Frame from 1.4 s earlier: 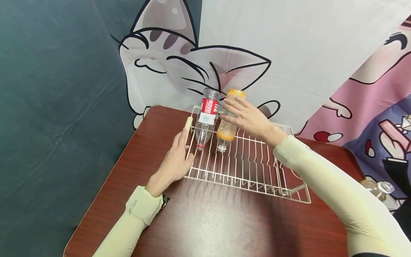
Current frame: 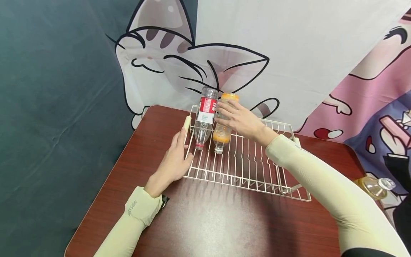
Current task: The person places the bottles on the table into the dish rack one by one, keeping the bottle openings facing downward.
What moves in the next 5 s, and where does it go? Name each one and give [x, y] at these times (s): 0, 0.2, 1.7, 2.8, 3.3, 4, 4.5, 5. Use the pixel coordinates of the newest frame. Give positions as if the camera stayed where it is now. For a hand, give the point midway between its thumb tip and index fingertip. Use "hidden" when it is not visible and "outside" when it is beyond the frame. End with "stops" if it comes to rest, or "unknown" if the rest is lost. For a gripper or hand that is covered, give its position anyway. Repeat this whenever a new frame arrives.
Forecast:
right hand: [224, 120] [224, 119] [225, 118] [254, 130] [288, 139] [348, 174] [359, 197] [363, 202]

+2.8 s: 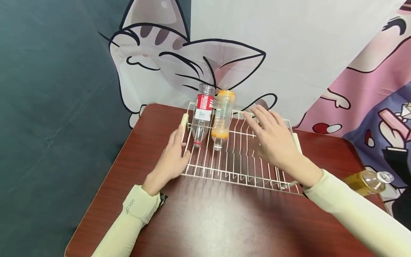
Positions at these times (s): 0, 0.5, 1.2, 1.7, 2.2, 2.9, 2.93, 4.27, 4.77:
right hand: [251, 127] [286, 135] [346, 169] [358, 191] [361, 197] [371, 199] [371, 198] [357, 188] [358, 189]

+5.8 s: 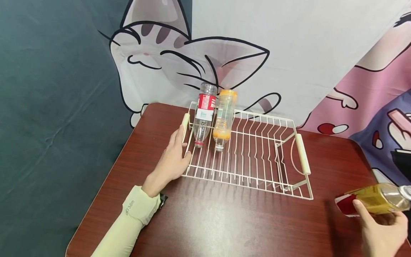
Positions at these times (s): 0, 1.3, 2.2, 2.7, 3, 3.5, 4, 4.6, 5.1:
bottle with yellow and dark red label: [370, 199] [354, 194] [347, 176] [340, 165] [333, 155] [320, 146] [305, 140] [299, 136] [295, 131]
right hand: [371, 203] [354, 198] [351, 180] [343, 167] [336, 156] [323, 144] [309, 141] [304, 136] [298, 130]

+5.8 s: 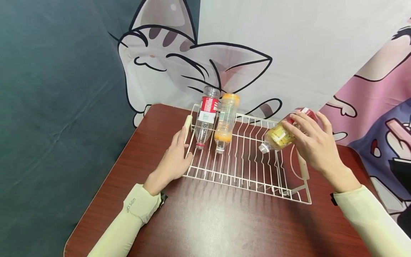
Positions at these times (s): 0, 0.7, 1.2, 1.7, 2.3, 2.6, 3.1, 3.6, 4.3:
bottle with yellow and dark red label: [287, 131] [274, 128] [266, 126] [260, 127] [252, 129] [248, 130] [245, 132] stops
right hand: [289, 128] [277, 126] [270, 124] [264, 123] [253, 126] [250, 127] [249, 129] stops

